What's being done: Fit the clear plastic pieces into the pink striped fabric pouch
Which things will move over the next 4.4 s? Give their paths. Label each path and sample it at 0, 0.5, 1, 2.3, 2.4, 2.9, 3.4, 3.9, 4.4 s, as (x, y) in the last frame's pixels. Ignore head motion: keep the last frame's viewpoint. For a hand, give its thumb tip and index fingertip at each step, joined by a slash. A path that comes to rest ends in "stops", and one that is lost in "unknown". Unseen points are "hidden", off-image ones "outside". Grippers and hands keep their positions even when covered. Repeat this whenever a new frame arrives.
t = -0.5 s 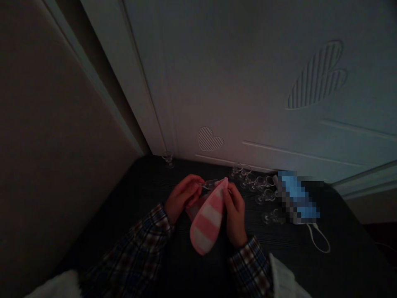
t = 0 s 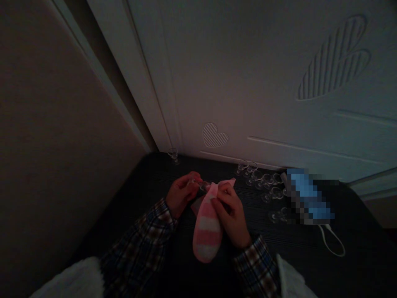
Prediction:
pink and white striped fabric pouch: (208, 223) (211, 218) (210, 216) (200, 218) (200, 219) (209, 208) (209, 218) stops
clear plastic clip: (200, 185) (192, 180) (194, 181) (200, 187) (200, 188) (196, 189) (210, 191) hidden hidden
left hand: (200, 184)/(199, 182) (188, 177)/(189, 175) (191, 178)/(192, 178) (205, 190)/(200, 188) (203, 189)/(200, 188) (198, 182)/(201, 183) (211, 196)/(214, 197) stops
right hand: (214, 200)/(212, 204) (224, 192)/(226, 186) (232, 191)/(229, 181) (213, 203)/(207, 194) (213, 203)/(207, 195) (235, 186)/(230, 183) (223, 200)/(217, 194) (223, 202)/(214, 193) (222, 201)/(213, 192)

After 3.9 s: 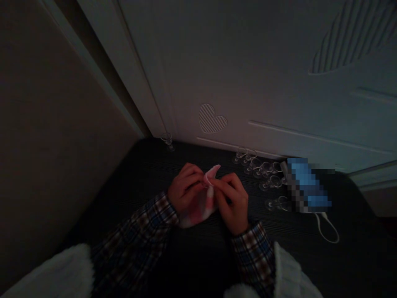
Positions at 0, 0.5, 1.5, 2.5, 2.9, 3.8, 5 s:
pink and white striped fabric pouch: (202, 205) (202, 205) (201, 201) (202, 197) (203, 196) (207, 192) (209, 190)
clear plastic clip: hidden hidden hidden (202, 173) (203, 172) (210, 173) (210, 174)
left hand: (204, 183)/(208, 186) (205, 182)/(208, 185) (202, 178)/(206, 178) (199, 174)/(196, 172) (201, 174)/(195, 172) (204, 182)/(205, 173) (203, 181)/(201, 183)
right hand: (217, 190)/(208, 180) (217, 189)/(208, 179) (219, 186)/(210, 179) (225, 176)/(214, 173) (228, 176)/(217, 172) (220, 180)/(220, 178) (223, 179)/(220, 179)

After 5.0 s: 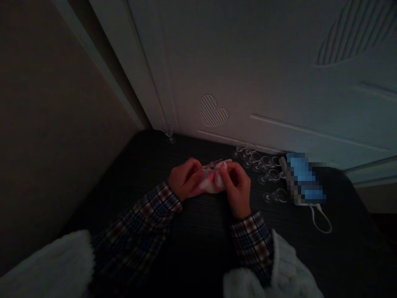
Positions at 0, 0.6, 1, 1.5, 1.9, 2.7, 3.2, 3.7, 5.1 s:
left hand: (203, 173)/(201, 174) (207, 175)/(208, 164) (203, 170)/(203, 172) (209, 177)/(208, 167) (205, 171)/(205, 171) (204, 169)/(204, 173) (210, 178)/(209, 161) (205, 171)/(208, 166) (208, 175)/(207, 165)

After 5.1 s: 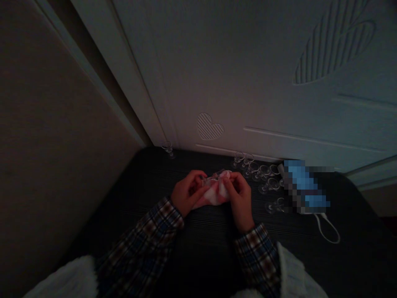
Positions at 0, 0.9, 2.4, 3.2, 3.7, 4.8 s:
left hand: (208, 188)/(207, 178) (207, 189)/(207, 180) (208, 189)/(206, 177) (207, 186)/(205, 174) (208, 187)/(206, 176) (207, 187)/(204, 190)

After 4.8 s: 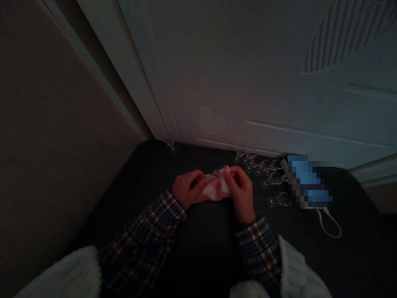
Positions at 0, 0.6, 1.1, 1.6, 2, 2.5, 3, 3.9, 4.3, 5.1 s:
left hand: (208, 180)/(205, 184) (211, 184)/(209, 175) (210, 181)/(210, 172) (213, 185)/(210, 181) (213, 185)/(209, 175) (212, 184)/(209, 175) (211, 182)/(208, 182) (209, 181)/(207, 177) stops

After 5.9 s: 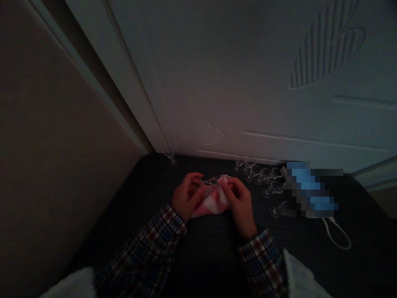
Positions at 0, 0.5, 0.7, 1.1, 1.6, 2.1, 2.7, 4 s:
clear plastic clip: (209, 182) (204, 182) (204, 184) (203, 185) (206, 187) (200, 184) (204, 186) (208, 188)
left hand: (204, 187)/(203, 177) (197, 180)/(200, 177) (198, 181)/(201, 179) (198, 182)/(201, 178) (204, 185)/(204, 183) (204, 188)/(201, 184) (204, 189)/(203, 184) (207, 194)/(207, 188)
right hand: (224, 185)/(221, 183) (218, 191)/(212, 186) (220, 191)/(212, 184) (217, 193)/(210, 189) (222, 190)/(215, 190) (218, 193)/(210, 187) (221, 191)/(215, 189) (220, 190)/(218, 182)

